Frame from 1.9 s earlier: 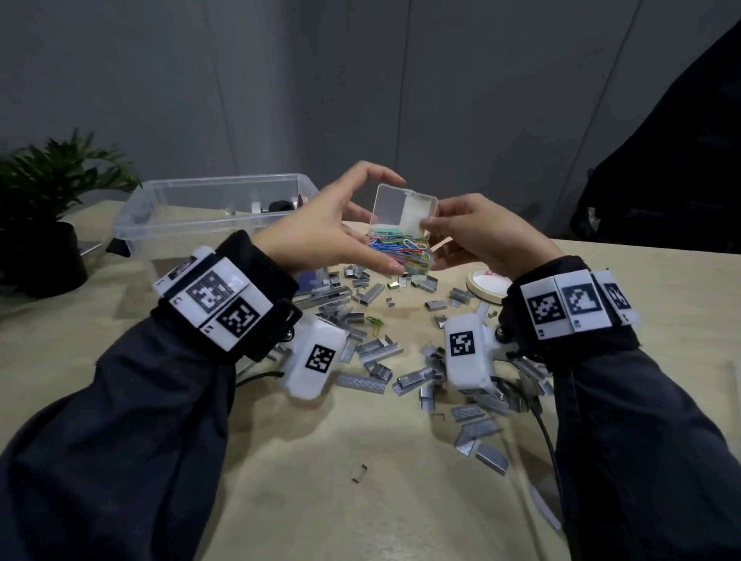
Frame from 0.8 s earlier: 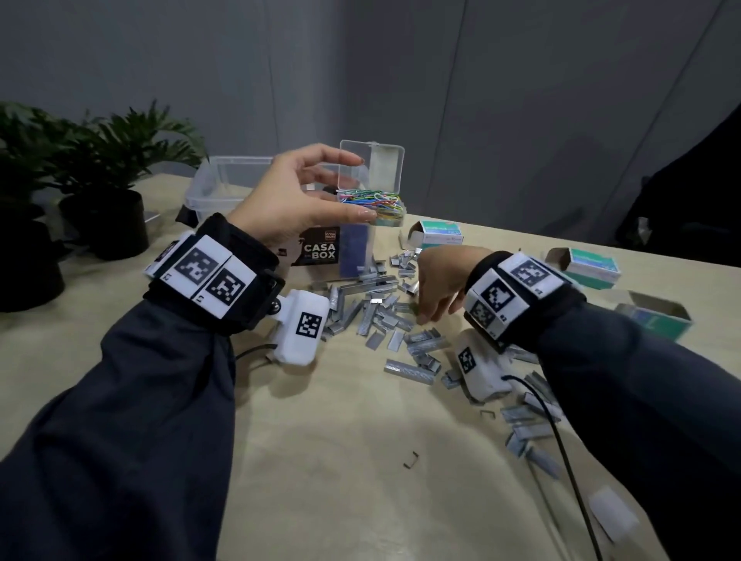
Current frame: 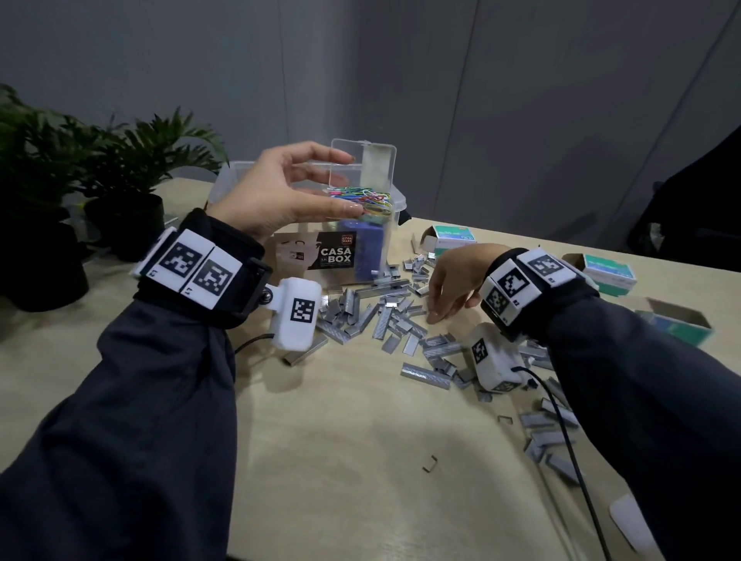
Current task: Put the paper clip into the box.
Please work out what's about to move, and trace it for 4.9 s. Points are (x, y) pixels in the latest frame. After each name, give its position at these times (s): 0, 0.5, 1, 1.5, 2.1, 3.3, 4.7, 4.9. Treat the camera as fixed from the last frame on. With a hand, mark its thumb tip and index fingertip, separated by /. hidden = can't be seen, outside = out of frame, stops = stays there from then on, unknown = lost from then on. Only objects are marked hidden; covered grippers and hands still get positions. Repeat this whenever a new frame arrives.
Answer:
small clear hinged box of paper clips: (360, 193) (401, 220) (431, 228) (432, 225) (436, 228) (448, 228) (438, 215) (435, 213)
yellow paper clip: (431, 318) (463, 263) (462, 214) (461, 222) (471, 220) (458, 213) hidden hidden
left hand: (358, 212)/(352, 165) (400, 240)/(392, 191) (431, 258)/(418, 201) (435, 253)/(419, 195) (436, 253)/(423, 197) (446, 257)/(434, 198) (435, 241)/(430, 200) (434, 240)/(427, 189)
right hand: (427, 318)/(435, 312) (459, 255)/(469, 262) (454, 205)/(466, 197) (443, 200)/(463, 189) (459, 205)/(475, 193) (451, 195)/(457, 187) (480, 196)/(476, 195) (492, 190)/(484, 201)

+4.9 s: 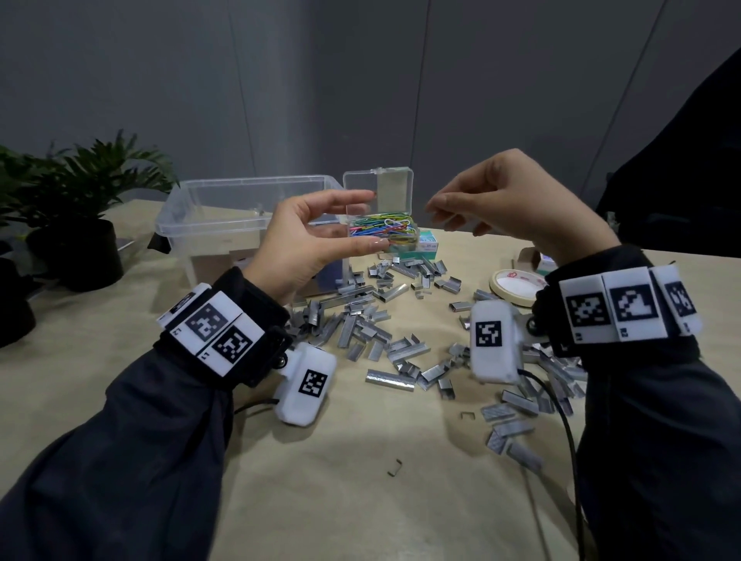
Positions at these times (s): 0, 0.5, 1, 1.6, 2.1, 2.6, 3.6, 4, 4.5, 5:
small clear hinged box of paper clips: (381, 221) (355, 215) (358, 218) (358, 217) (364, 221) (355, 215) (346, 206) (343, 205) (345, 210) (349, 212)
short staple strip: hidden hidden hidden hidden hidden hidden (390, 309) (383, 311) (378, 267) (434, 247)
left hand: (381, 247)/(373, 198) (362, 237)/(347, 195) (361, 239)/(348, 199) (361, 237)/(347, 198) (364, 241)/(352, 201) (360, 235)/(346, 198) (351, 224)/(337, 191) (349, 224)/(337, 190) (354, 227)/(342, 192) (356, 229)/(342, 194)
right hand: (435, 195)/(429, 206) (399, 289)/(367, 292) (396, 299)/(370, 294) (425, 268)/(406, 280) (425, 285)/(410, 286) (382, 322)/(375, 304) (384, 328)/(370, 325) (383, 337)/(381, 327) (387, 276)/(386, 272) (419, 249)/(414, 253)

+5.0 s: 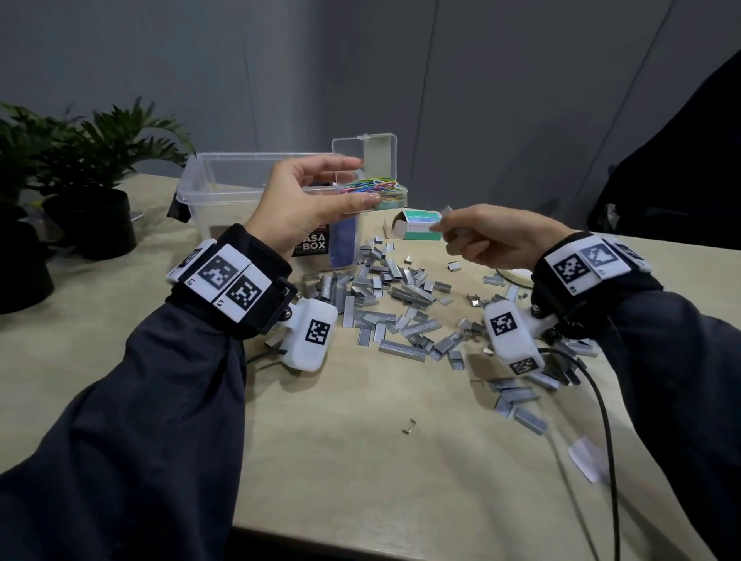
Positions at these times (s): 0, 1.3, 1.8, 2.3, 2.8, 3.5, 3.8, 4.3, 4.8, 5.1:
small clear hinged box of paper clips: (370, 184) (372, 185) (380, 192) (380, 195) (383, 190) (390, 173) (396, 156) (395, 168) (395, 169) (394, 175)
pale paper clip: hidden (423, 303) (435, 199) (385, 192) hidden hidden hidden hidden hidden hidden
left hand: (378, 200)/(363, 167) (382, 204)/(366, 166) (385, 211)/(371, 171) (383, 214)/(372, 171) (387, 205)/(375, 164) (386, 192)/(376, 141) (381, 180)/(353, 105) (374, 172)/(362, 121) (389, 192)/(376, 154) (391, 191)/(373, 170)
right hand: (433, 226)/(427, 230) (426, 301)/(431, 291) (442, 194)/(446, 196) (390, 183)/(385, 180) (401, 230)/(401, 153) (388, 208)/(404, 149) (388, 194)/(410, 130) (388, 199)/(399, 139) (391, 193)/(402, 152) (393, 190)/(402, 164)

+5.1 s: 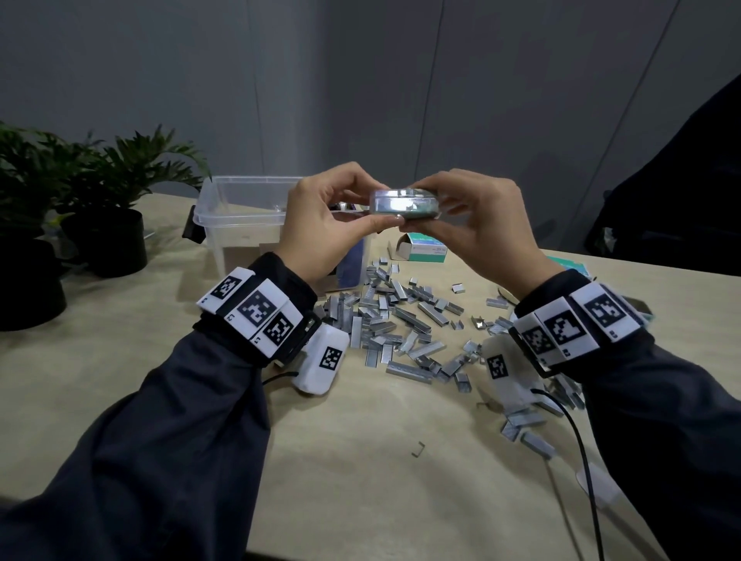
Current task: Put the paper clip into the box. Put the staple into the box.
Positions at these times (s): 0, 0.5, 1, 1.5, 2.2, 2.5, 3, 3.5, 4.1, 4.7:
small clear hinged box of paper clips: (404, 204) (466, 213) (483, 251) (470, 268) hidden hidden hidden hidden (464, 270) (464, 270)
roll of cream tape: (517, 291) (517, 291) (517, 291) (517, 291) (515, 297) (529, 258) (510, 276) stops
long silver staple strip: hidden hidden hidden hidden hidden hidden hidden (506, 323) (475, 287) (458, 272)
left hand: (401, 218)/(384, 199) (458, 225)/(463, 194) (457, 241)/(464, 239) (447, 252)/(450, 252) (509, 306)/(509, 295) (516, 264)/(522, 267) (525, 324)/(508, 313) (523, 317)/(509, 313) (479, 290)/(472, 287) (448, 276)/(449, 271)
right hand: (404, 218)/(411, 193) (473, 228)/(469, 197) (549, 250)/(530, 231) (535, 269)/(529, 252) (579, 255)/(575, 245) (575, 254)/(571, 241) (582, 265)/(577, 258) (570, 270)/(574, 271) (561, 336)/(546, 331) (541, 346)/(544, 339)

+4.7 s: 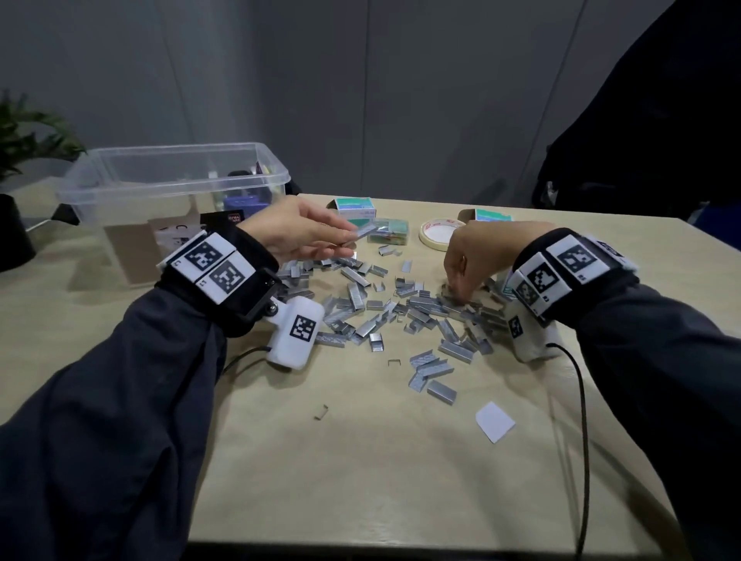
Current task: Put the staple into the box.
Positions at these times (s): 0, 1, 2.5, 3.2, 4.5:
long silver staple strip: (365, 231) (355, 233) (340, 244) (318, 226) (340, 211)
medium silver staple strip: (453, 298) (431, 248) (389, 250) (435, 263) (435, 263)
left hand: (353, 236)/(357, 231) (339, 232)/(345, 229) (326, 234)/(331, 233) (305, 220)/(308, 217) (314, 211)/(317, 208)
right hand: (458, 298)/(460, 291) (434, 239)/(450, 231) (390, 262)/(393, 264) (347, 276)/(380, 280) (355, 228)/(352, 200)

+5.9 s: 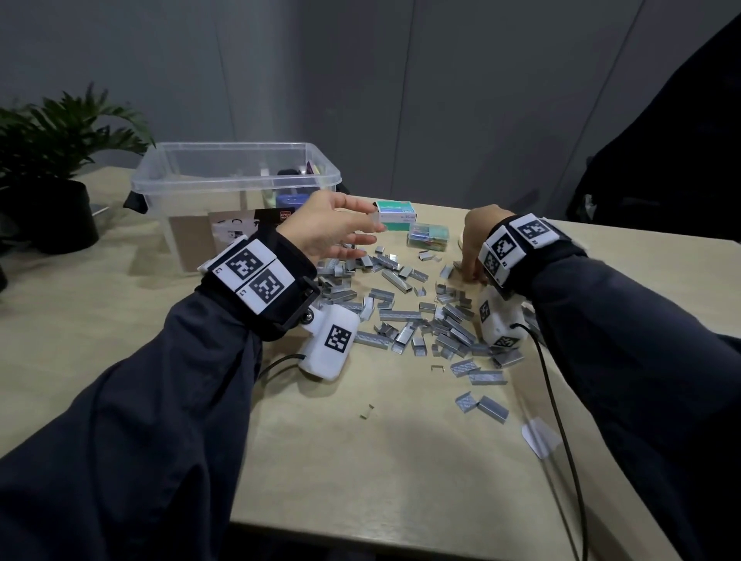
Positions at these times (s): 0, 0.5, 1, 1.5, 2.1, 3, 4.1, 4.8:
shiny silver staple strip: (396, 281) (396, 281) (396, 281) (396, 281) (416, 285) (468, 227) (495, 265) (494, 267)
silver staple strip: hidden hidden hidden hidden hidden (378, 255) (462, 243) (447, 271)
left hand: (386, 229)/(377, 213) (384, 228)/(379, 214) (378, 224)/(377, 217) (367, 234)/(368, 237) (375, 265)/(373, 243) (396, 242)/(397, 254) (456, 232)/(450, 220) (452, 268)/(440, 261)

